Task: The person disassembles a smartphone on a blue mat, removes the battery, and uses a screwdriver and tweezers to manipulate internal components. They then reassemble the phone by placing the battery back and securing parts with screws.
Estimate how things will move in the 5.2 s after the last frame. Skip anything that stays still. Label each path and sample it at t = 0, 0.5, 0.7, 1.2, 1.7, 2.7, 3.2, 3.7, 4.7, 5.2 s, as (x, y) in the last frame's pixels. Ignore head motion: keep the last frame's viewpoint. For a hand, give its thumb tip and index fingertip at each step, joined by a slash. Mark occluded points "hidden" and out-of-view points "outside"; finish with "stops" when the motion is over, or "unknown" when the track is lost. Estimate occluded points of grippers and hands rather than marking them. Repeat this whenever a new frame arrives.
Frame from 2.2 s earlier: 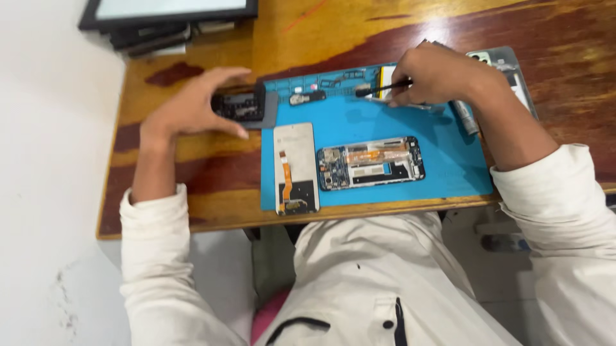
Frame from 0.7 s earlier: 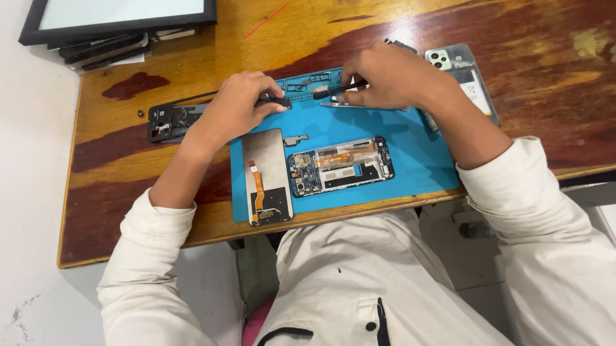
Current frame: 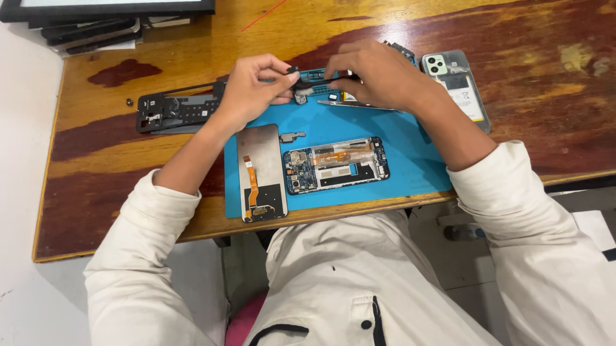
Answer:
small black cleaning brush: (322, 82) (313, 79) (327, 82) (346, 93) (333, 78) (339, 85) (349, 88) (373, 59) (410, 118) (401, 119)
black and silver speaker module: (297, 86) (294, 82) (306, 81) (315, 78) (259, 80) hidden hidden hidden (258, 80) (258, 80)
small silver metal bracket: (292, 136) (292, 136) (292, 136) (292, 136) (292, 136) (333, 108) (342, 108) (360, 81) (405, 155) (400, 158)
left hand: (293, 75)/(292, 74) (291, 63)/(292, 66) (305, 63)/(305, 65) (318, 63)/(315, 64) (263, 60)/(260, 54) (280, 102)/(281, 92) (295, 130)/(292, 116) (307, 106)/(302, 100) (399, 173)/(395, 122) (395, 169)/(402, 151)
right hand: (333, 85)/(329, 74) (323, 81)/(319, 76) (342, 83)/(337, 80) (362, 93)/(357, 91) (343, 83)/(342, 75) (345, 101)/(343, 92) (352, 98)/(349, 92) (377, 70)/(373, 61) (427, 137)/(417, 131) (415, 142)/(413, 137)

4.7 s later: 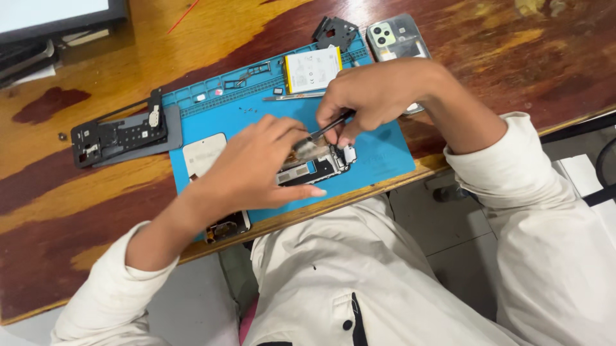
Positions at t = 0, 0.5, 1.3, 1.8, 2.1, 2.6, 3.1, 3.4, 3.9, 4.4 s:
small black cleaning brush: (325, 130) (317, 130) (326, 127) (323, 89) (329, 88) (323, 87) (318, 90) stops
left hand: (319, 196)/(307, 138) (320, 187)/(324, 166) (318, 183)/(343, 169) (318, 182)/(342, 166) (324, 181)/(347, 166) (325, 181)/(347, 163) (318, 184)/(342, 166) (323, 184)/(341, 167) (320, 184)/(339, 165) (315, 183)/(338, 167)
right hand: (346, 149)/(336, 142) (336, 155)/(334, 149) (338, 145)/(335, 136) (329, 109)/(325, 93) (330, 109)/(326, 91) (324, 105)/(325, 89) (321, 106)/(322, 90) (322, 105)/(322, 88) (322, 103)/(321, 88) (322, 101)/(324, 83)

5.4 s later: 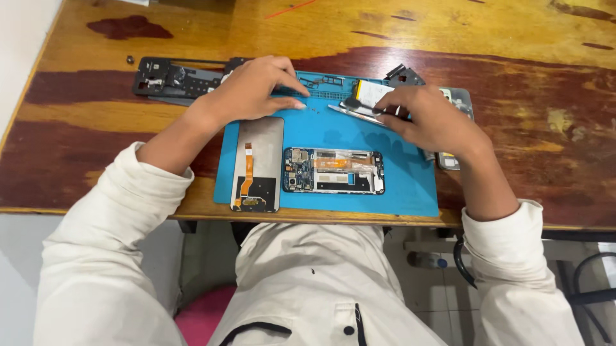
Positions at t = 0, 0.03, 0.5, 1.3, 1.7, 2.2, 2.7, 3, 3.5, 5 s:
small black cleaning brush: (373, 108) (373, 108) (392, 91) (356, 110) (351, 119) (351, 119) (362, 115) (370, 112) (376, 106) (381, 82)
phone display panel with orange flex cable: (258, 164) (258, 164) (258, 164) (258, 164) (258, 164) (258, 164) (258, 164) (258, 164) (262, 165) (254, 141)
left hand: (299, 107)/(304, 96) (300, 108)/(304, 97) (305, 107)/(304, 103) (296, 111)/(288, 102) (258, 62)/(246, 54) (255, 167)/(255, 128) (254, 225)/(284, 122) (254, 218)/(279, 116) (265, 193)/(275, 115) (255, 169)/(280, 129)
right hand: (383, 122)/(378, 111) (385, 120)/(380, 109) (398, 101)/(396, 89) (364, 115)/(363, 108) (381, 110)/(380, 98) (346, 153)/(348, 138) (371, 122)/(376, 113) (386, 127)/(386, 108) (389, 112)/(390, 98) (396, 94)/(401, 90)

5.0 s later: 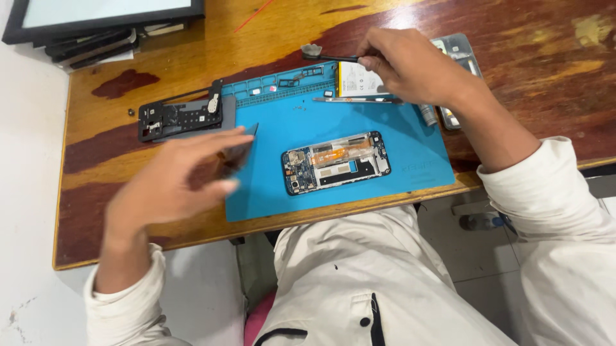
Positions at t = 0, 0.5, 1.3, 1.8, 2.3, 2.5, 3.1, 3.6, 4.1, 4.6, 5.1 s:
small black cleaning brush: (337, 58) (294, 83) (236, 96) (235, 79) (253, 75) (236, 109) (248, 104) (244, 122) (245, 116) (264, 93) (262, 95)
phone display panel with orange flex cable: (239, 154) (224, 97) (257, 108) (261, 107) (259, 107) (252, 105) (245, 102) (237, 96) (226, 92) (212, 89) (201, 85)
left hand: (231, 184)/(247, 138) (126, 19)/(216, 46) (159, 68)/(240, 47) (175, 66)/(245, 48) (169, 65)/(232, 52) (169, 69)/(231, 56) (163, 67)/(220, 55) (147, 68)/(207, 49) (127, 62)/(191, 44) (110, 64)/(175, 43) (99, 65)/(160, 41)
right hand: (363, 63)/(368, 57) (328, 88)/(329, 79) (261, 94)/(274, 99) (259, 93)/(273, 99) (263, 94)/(277, 100) (262, 104)/(280, 110) (271, 106)/(293, 115) (270, 115)/(284, 116) (267, 117)/(286, 120) (277, 113)/(299, 123) (276, 116)/(298, 126)

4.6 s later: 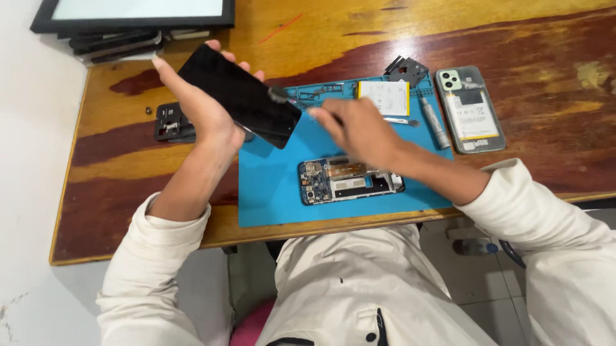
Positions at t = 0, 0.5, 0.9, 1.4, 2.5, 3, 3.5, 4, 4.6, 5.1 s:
small black cleaning brush: (301, 105) (299, 106) (289, 133) (283, 141) (279, 138) (282, 133) (277, 126) (274, 118) (288, 96) (325, 132)
phone display panel with orange flex cable: (241, 96) (231, 92) (221, 91) (234, 100) (248, 109) (258, 120) (269, 123) (285, 131) (293, 133) (262, 89)
left hand: (152, 63)/(217, 49) (141, 63)/(203, 46) (128, 61)/(190, 42) (146, 65)/(207, 48) (168, 74)/(227, 61) (183, 73)/(242, 69) (198, 85)/(251, 76) (221, 83)/(272, 84) (215, 74)/(279, 77) (170, 63)/(219, 37)
right hand: (308, 125)/(326, 137) (306, 127)/(325, 139) (309, 133)/(326, 142) (308, 137)/(325, 144) (303, 134)/(319, 144) (306, 127)/(321, 134) (295, 127)/(310, 132) (292, 118)/(307, 124) (299, 98)/(314, 106) (340, 140)/(343, 124)

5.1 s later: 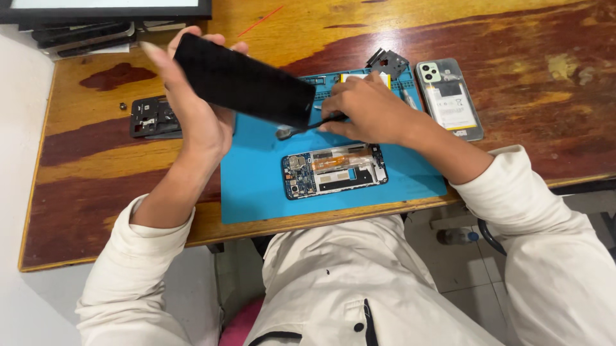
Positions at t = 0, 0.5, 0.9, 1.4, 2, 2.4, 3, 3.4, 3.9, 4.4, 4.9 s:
small black cleaning brush: (310, 126) (295, 131) (283, 136) stops
phone display panel with orange flex cable: (244, 82) (354, 70) (392, 48) (392, 51) (346, 98) (340, 111) (316, 111) (315, 109) (315, 104) hidden hidden
opened phone chassis with circuit board: (335, 171) (335, 171) (344, 168) (335, 161) (294, 135) (298, 148) (304, 122) (302, 115) (298, 110) (294, 104) (300, 92)
left hand: (146, 54)/(198, 29) (351, 145)/(354, 142) (335, 208)/(324, 136) (310, 179)/(328, 132) (257, 115)/(248, 108) (241, 130)/(250, 138) (286, 106)/(279, 73) (282, 100)/(269, 64) (286, 93)/(268, 59) (283, 90)/(265, 63) (280, 91)/(291, 91)
right hand: (324, 133)/(327, 117) (360, 76)/(323, 42) (387, 74)/outside (397, 62)/(373, 18) (351, 112)/(318, 67) (347, 143)/(310, 82) (327, 125)/(296, 101) (326, 111)/(289, 97) (324, 95)/(291, 102) (311, 103)/(304, 103) (320, 82)/(305, 94)

